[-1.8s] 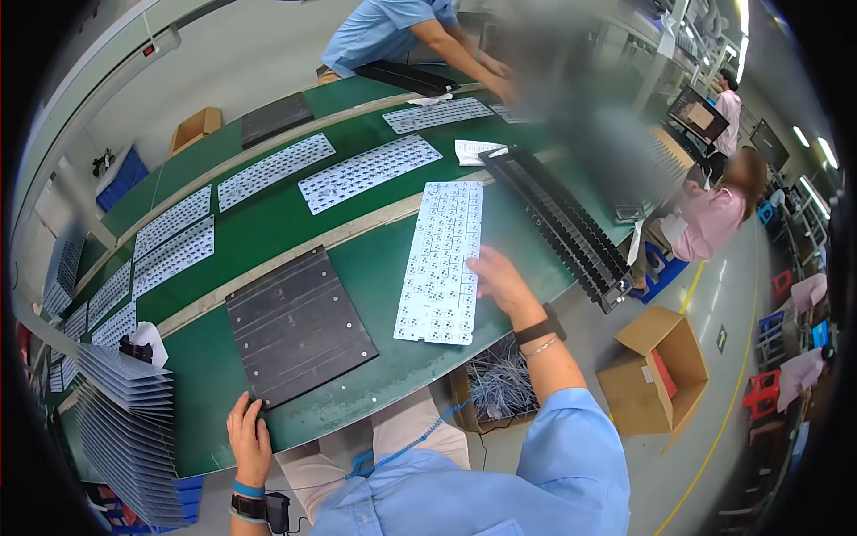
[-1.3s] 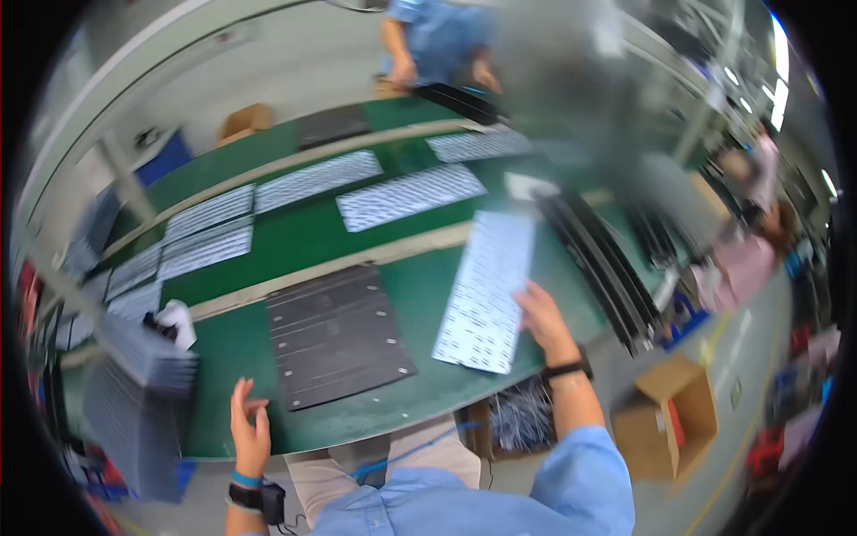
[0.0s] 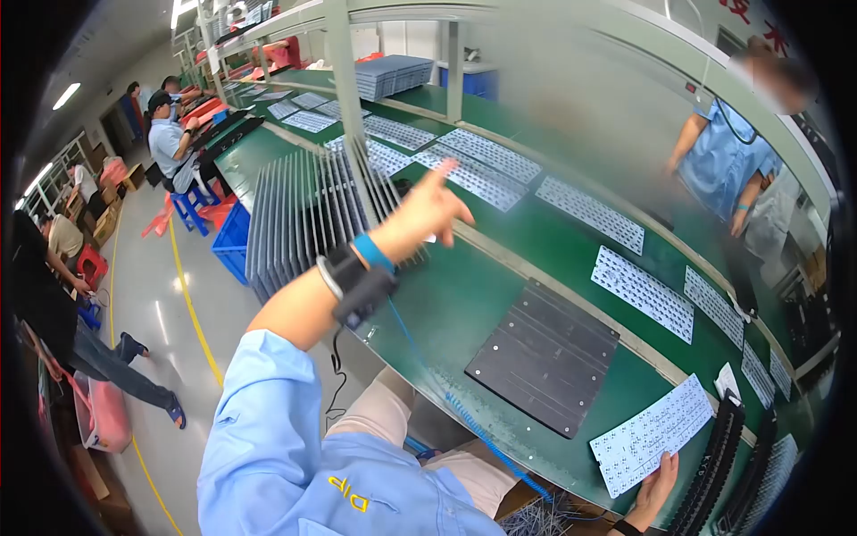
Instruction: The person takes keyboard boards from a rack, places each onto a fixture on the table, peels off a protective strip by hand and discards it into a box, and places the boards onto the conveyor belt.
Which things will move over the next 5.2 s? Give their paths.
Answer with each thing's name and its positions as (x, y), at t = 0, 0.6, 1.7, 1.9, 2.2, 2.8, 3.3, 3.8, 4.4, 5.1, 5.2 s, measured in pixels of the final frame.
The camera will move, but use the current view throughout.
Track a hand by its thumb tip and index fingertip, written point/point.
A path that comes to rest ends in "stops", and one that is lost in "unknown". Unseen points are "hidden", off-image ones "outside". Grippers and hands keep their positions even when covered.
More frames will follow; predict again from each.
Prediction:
white keyboard circuit board: (652, 434) (660, 437) (650, 430) (652, 429) (682, 393) (696, 357) (692, 340) (693, 333) (686, 337) (682, 328) (669, 318)
left hand: (456, 209)/(452, 169) (448, 368)/(469, 348) (426, 323)/(440, 313) (431, 323)/(442, 318) (432, 322)/(442, 317) (441, 322)/(450, 317) (446, 324)/(456, 321) (456, 331)/(465, 329) (467, 339)/(476, 336) (473, 343)/(481, 339) (452, 336)/(463, 327)
right hand: (668, 453)/(669, 441) (671, 459)/(673, 447) (665, 454)/(668, 440) (669, 452)/(672, 440) (701, 414)/(701, 405) (700, 362)/(701, 364) (690, 346)/(686, 342) (691, 338)/(689, 332) (680, 344)/(678, 338) (676, 333)/(670, 340) (658, 332)/(660, 343)

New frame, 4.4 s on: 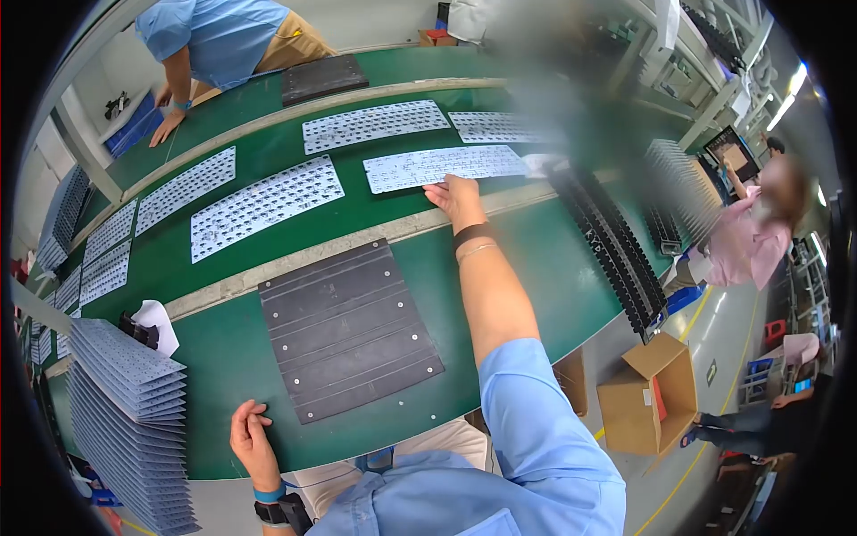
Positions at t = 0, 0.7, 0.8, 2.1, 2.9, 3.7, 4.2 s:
white keyboard circuit board: (445, 166) (432, 161) (405, 168) (393, 163) (348, 393) (283, 404) (353, 336)
left hand: (251, 415)/(253, 404) (259, 410)/(260, 398) (243, 423)/(238, 409) (221, 440)/(220, 425) (218, 439)/(221, 428) (243, 476)/(233, 432) (250, 442)/(236, 395)
right hand: (445, 178)/(438, 173) (431, 172)/(432, 181) (410, 189)/(424, 193) (433, 171)/(428, 173) (413, 363)/(397, 353) (346, 435)/(323, 417) (385, 386)/(369, 359)

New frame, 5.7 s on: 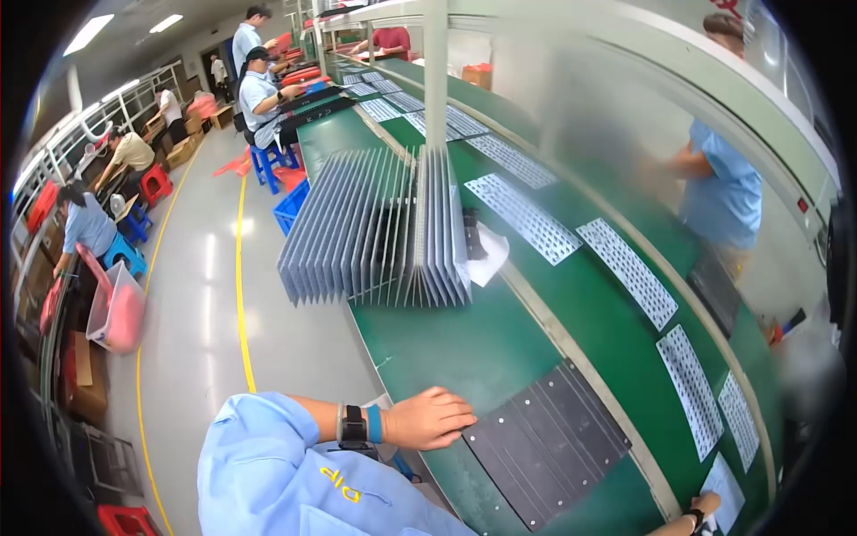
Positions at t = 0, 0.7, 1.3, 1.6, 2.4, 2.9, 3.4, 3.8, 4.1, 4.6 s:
white keyboard circuit board: (723, 492) (694, 515) stops
white keyboard circuit board: hidden hidden (454, 216) (462, 215) (611, 409) (649, 481) (563, 499) (595, 491) (587, 492) (576, 498)
left hand: (456, 431)/(472, 418) (446, 432)/(469, 425) (399, 409)/(416, 404) (410, 406)/(425, 405) (440, 402)/(458, 401) (527, 445)/(551, 439) (496, 385)/(518, 379) (520, 435)/(536, 417) (517, 443)/(532, 425) (510, 444)/(521, 437)
right hand: (698, 501)/(704, 502) (642, 388)/(638, 375) (473, 287)/(479, 270) (479, 286)/(486, 271) (633, 524)/(640, 501) outside outside outside outside outside

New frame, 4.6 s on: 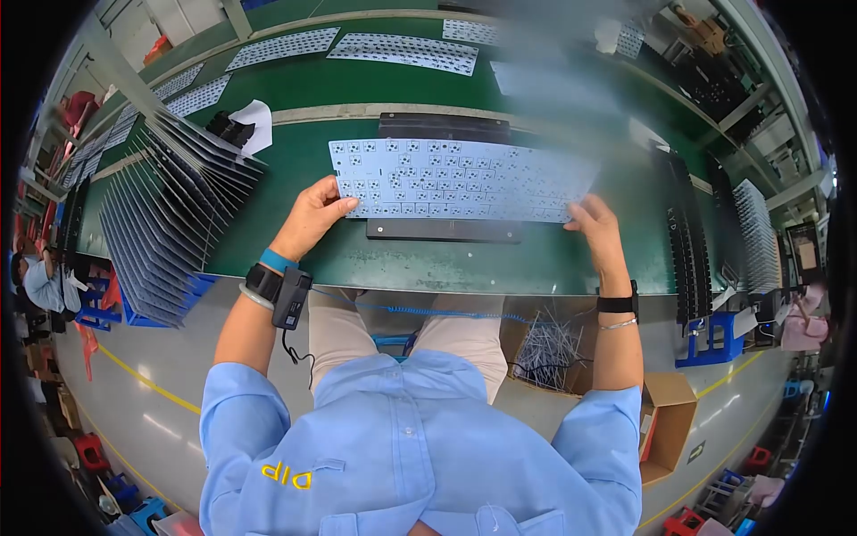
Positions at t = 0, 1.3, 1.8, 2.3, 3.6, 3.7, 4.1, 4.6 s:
white keyboard circuit board: (462, 181) (471, 189) (465, 184) (465, 177) (455, 180) (452, 175) (448, 183) (436, 176)
left hand: (356, 202)/(360, 190) (365, 208)/(367, 197) (372, 205)/(375, 194) (372, 199)/(372, 191) (344, 199)/(348, 186) (348, 194)/(351, 182) (336, 202)/(340, 190) (329, 195)/(331, 186)
right hand: (572, 204)/(568, 199) (576, 212)/(583, 195) (496, 199)/(506, 168) (419, 187)/(402, 164) (554, 201)/(557, 201) (550, 198)/(556, 200) (553, 209)/(556, 213) (536, 200)/(538, 203)

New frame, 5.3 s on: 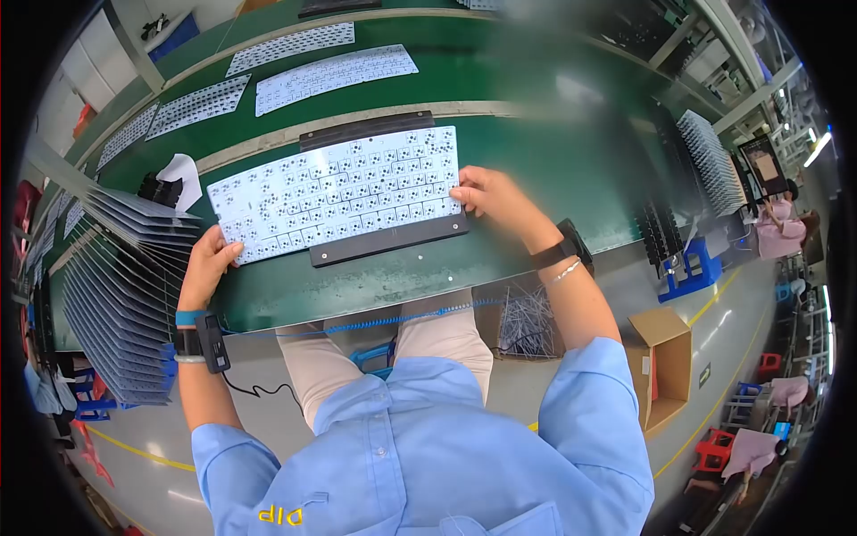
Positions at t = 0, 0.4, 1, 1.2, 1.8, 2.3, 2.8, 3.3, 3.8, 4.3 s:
white keyboard circuit board: (337, 190) (335, 192) (412, 180) (414, 181) (406, 170) (393, 168) (392, 181) (408, 179) (436, 162) (347, 156)
thin white edge strip: hidden hidden hidden hidden hidden hidden hidden hidden (493, 179) (603, 272)
left hand: (241, 245)/(241, 234) (242, 247)/(241, 229) (309, 230)/(310, 218) (314, 234)/(315, 223) (313, 220)/(309, 216) (299, 231)/(305, 206) (301, 248)/(304, 228) (319, 260)/(317, 235) (324, 236)/(333, 226) (269, 243)/(275, 235)
right hand: (454, 193)/(457, 194) (456, 193)/(457, 190) (533, 188)/(534, 190) (535, 187)/(537, 189) (525, 170)/(521, 166) (546, 131)/(521, 127) (521, 144)/(516, 148) (527, 134)/(521, 140) (570, 151)/(559, 152) (721, 281)/(717, 280)

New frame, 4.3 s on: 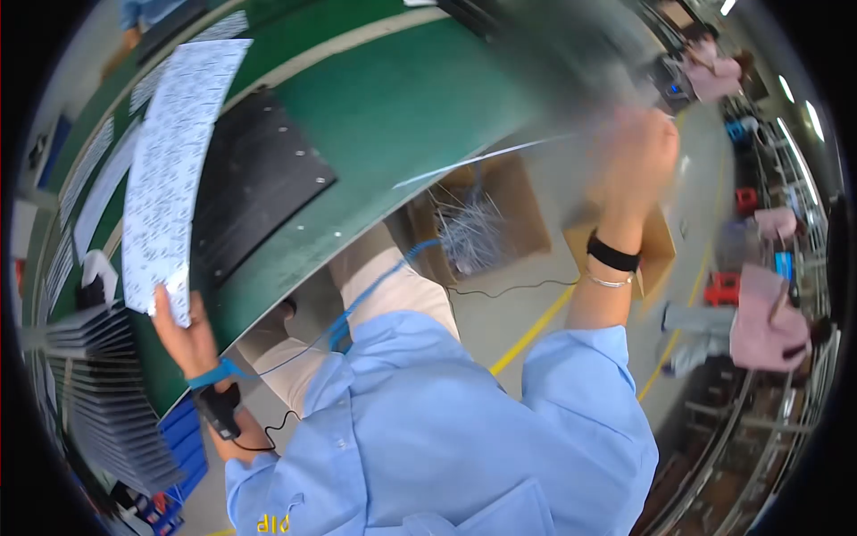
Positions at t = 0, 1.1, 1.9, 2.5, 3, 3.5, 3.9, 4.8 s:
white keyboard circuit board: (170, 177) (225, 188) (293, 0) (212, 48) (154, 114) stops
left hand: (159, 290)/(163, 279) (176, 298)/(175, 266) (173, 296)/(173, 279) (175, 303)/(178, 285) (173, 319)/(172, 301) (169, 498)/(158, 508) (162, 485)/(147, 495) (161, 513)/(154, 512)
right hand: (654, 115)/(649, 116) (301, 192)/(285, 185) outside (210, 49)/(216, 57) (88, 331)/(74, 327) (84, 355)/(72, 358) (133, 470)/(128, 483) (160, 451)/(150, 465)

